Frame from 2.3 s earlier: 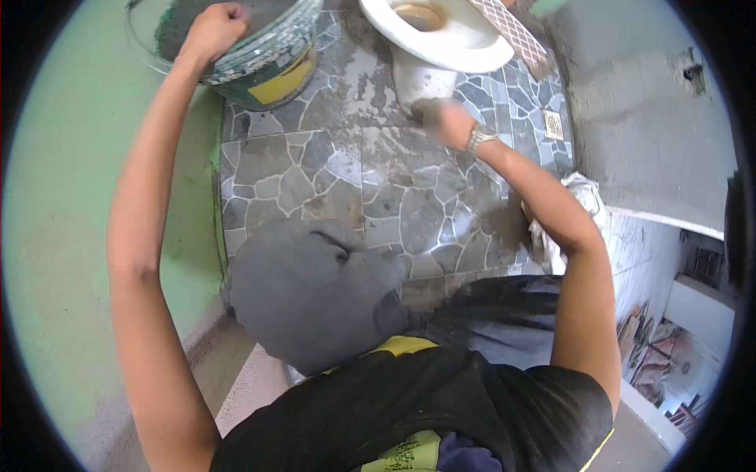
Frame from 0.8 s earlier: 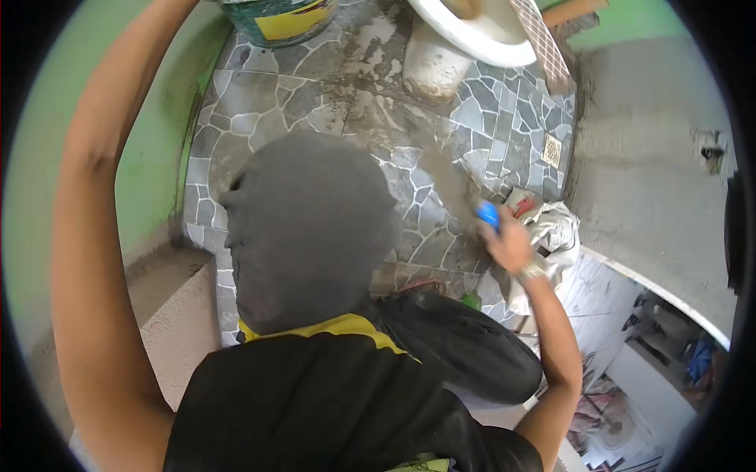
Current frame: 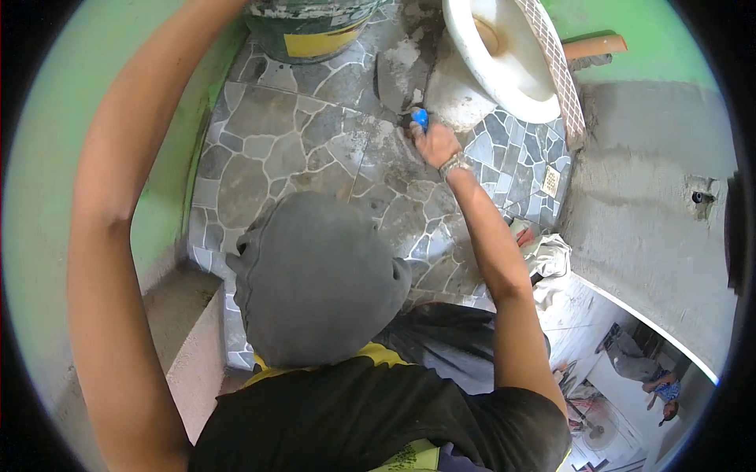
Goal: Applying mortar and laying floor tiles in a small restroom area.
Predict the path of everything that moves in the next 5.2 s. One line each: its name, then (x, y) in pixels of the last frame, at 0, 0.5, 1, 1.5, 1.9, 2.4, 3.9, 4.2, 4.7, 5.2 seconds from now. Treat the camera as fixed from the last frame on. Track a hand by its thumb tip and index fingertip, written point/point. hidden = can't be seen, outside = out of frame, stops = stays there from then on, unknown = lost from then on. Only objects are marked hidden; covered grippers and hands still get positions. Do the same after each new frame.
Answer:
trowel with blue handle: (410, 104) (410, 68) (403, 41) (403, 26) (398, 22) (422, 26) (434, 173) (424, 198) (393, 189) (399, 175)
right hand: (413, 122)/(431, 118) (408, 89)/(422, 93) (406, 50)/(418, 53) (404, 36)/(409, 38) (399, 31)/(402, 37) (411, 36)/(417, 41) (434, 194)/(445, 192) (432, 221)/(441, 216) (384, 204)/(383, 215) (389, 182)/(379, 192)

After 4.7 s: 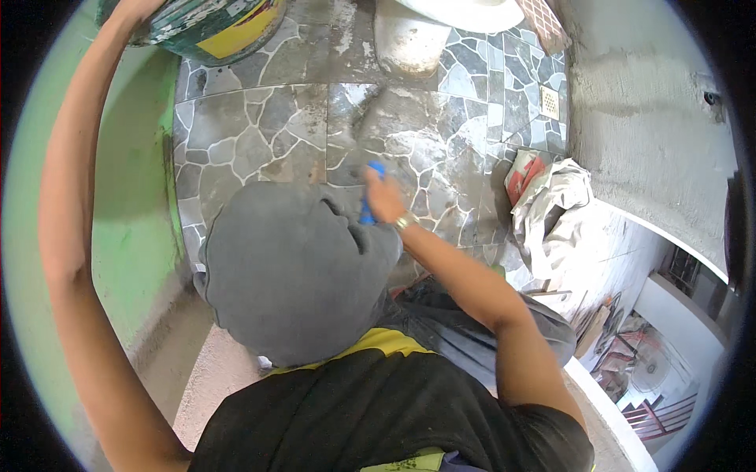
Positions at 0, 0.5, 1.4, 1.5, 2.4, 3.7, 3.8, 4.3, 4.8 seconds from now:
trowel with blue handle: (372, 151) (363, 133) (392, 93) (387, 99) (365, 83) (320, 145) (399, 154) (506, 201) (499, 208)
right hand: (365, 168)/(371, 180) (360, 145)/(353, 158) (409, 110)/(426, 107) (408, 114)/(425, 110) (380, 90)/(398, 92) (350, 153)/(360, 138) (418, 157)/(422, 140) (492, 209)/(502, 203) (487, 217)/(499, 211)

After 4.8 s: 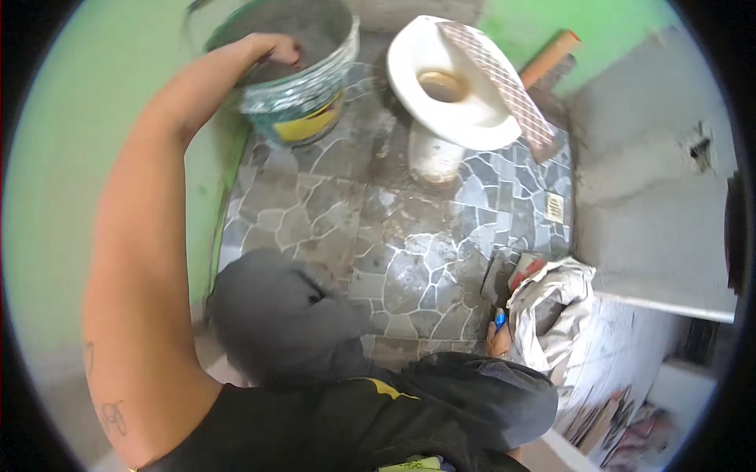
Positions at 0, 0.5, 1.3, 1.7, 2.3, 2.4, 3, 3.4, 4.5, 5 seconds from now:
blue sponge: hidden hidden hidden (280, 54) (375, 145) (377, 167) (386, 156) (391, 151) hidden hidden
long stone-patterned tile strip: (501, 80) (501, 80) (501, 80) (501, 80) (501, 80) (501, 80) (501, 80) (501, 80) (510, 91) (517, 96)
left hand: (292, 61)/(296, 51) (278, 139)/(276, 144) (318, 59)/(329, 76) (284, 39)/(284, 43) (385, 144)/(398, 139) (392, 163)/(396, 156) (406, 96)/(404, 91) (396, 150)/(396, 144) (299, 43)/(291, 13) (410, 127)/(417, 115)
right hand: (491, 316)/(503, 311) (513, 372)/(516, 372) (570, 337)/(571, 337) (518, 343)/(526, 329) (506, 362)/(510, 339) (510, 363)/(513, 342) (518, 356)/(519, 337) (510, 363)/(511, 344) (532, 123)/(536, 121) (538, 152)/(545, 162)

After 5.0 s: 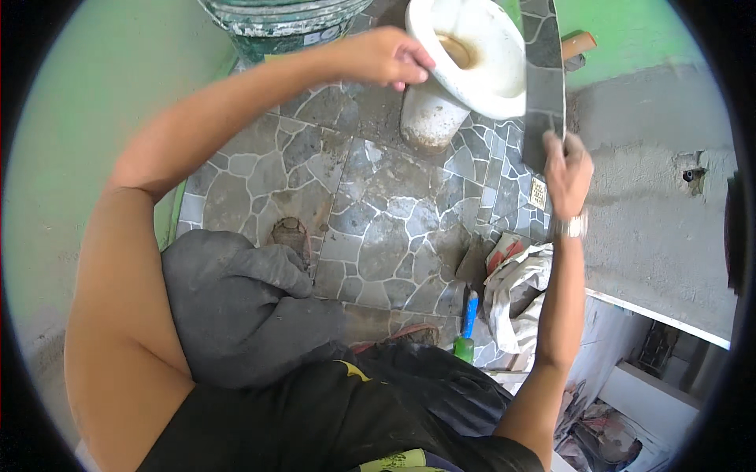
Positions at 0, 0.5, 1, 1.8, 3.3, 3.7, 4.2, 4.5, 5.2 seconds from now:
long stone-patterned tile strip: (545, 73) (376, 157) (378, 90) (388, 99) (382, 125) (388, 82) stops
green rubber mallet: (463, 350) (463, 350) (463, 350) (463, 350) (463, 350) (463, 350) (464, 360) (459, 268) (387, 138)
left hand: (426, 77)/(433, 68) (352, 158)/(353, 160) (374, 69)/(372, 76) (388, 69)/(381, 70) (371, 124)/(383, 93) (374, 115)/(391, 84) (374, 116)/(385, 84) (380, 106)/(385, 86) (376, 95)/(400, 75)
right hand: (551, 133)/(554, 145) (392, 235)/(392, 241) (405, 144)/(407, 143) (399, 154)/(403, 145) (464, 289)/(470, 292) (458, 364)/(463, 362) (457, 371)/(463, 374) (460, 303)/(462, 298) (388, 163)/(396, 172)

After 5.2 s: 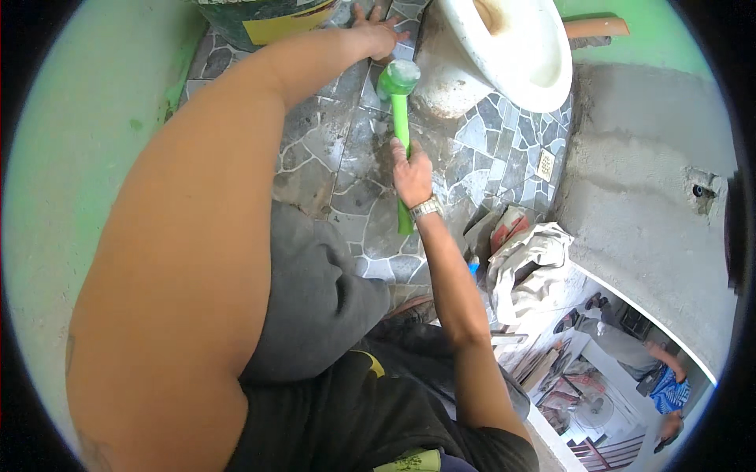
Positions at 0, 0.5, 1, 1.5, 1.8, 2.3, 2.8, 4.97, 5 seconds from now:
green rubber mallet: (400, 116) (405, 119) (401, 120) (414, 51) (409, 50) (410, 51) (414, 18) (406, 109) (400, 119)
left hand: (379, 53)/(407, 31) (379, 74)/(402, 37) (377, 72)/(400, 36) (375, 68)/(383, 51) (376, 64)/(379, 58) (379, 79)/(384, 53) (378, 81)/(390, 47) (380, 69)/(395, 39) (382, 68)/(398, 38)
right hand: (396, 138)/(403, 144) (398, 153)/(400, 164) (395, 152)/(397, 163) (408, 86)/(410, 96) (405, 72)/(407, 92) (412, 74)/(409, 96) (405, 43)/(409, 59) (407, 151)/(414, 158) (404, 159)/(411, 166)

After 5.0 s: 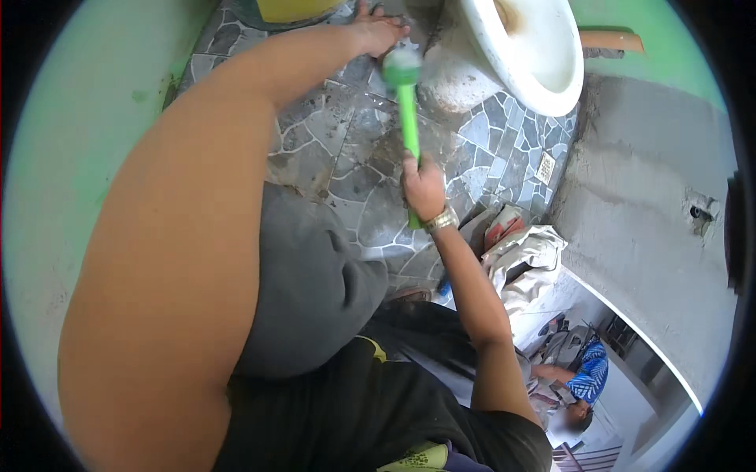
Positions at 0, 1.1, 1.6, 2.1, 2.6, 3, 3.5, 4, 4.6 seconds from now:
green rubber mallet: (408, 109) (398, 106) (410, 101) (399, 113) (410, 104) (404, 110) (424, 56) (428, 82) (496, 252)
left hand: (392, 56)/(411, 28) (382, 37)/(404, 27) (386, 42)/(402, 27) (389, 52)/(405, 22) (394, 58)/(410, 20) (389, 47)/(407, 20) (381, 82)/(385, 59) (384, 62)/(384, 47) outside
right hand: (407, 149)/(413, 157) (398, 147)/(398, 155) (402, 148)/(401, 154) (401, 151)/(400, 158) (404, 150)/(403, 157) (404, 152)/(403, 162) (418, 92)/(417, 104) (424, 128)/(426, 135) (521, 303)/(534, 293)

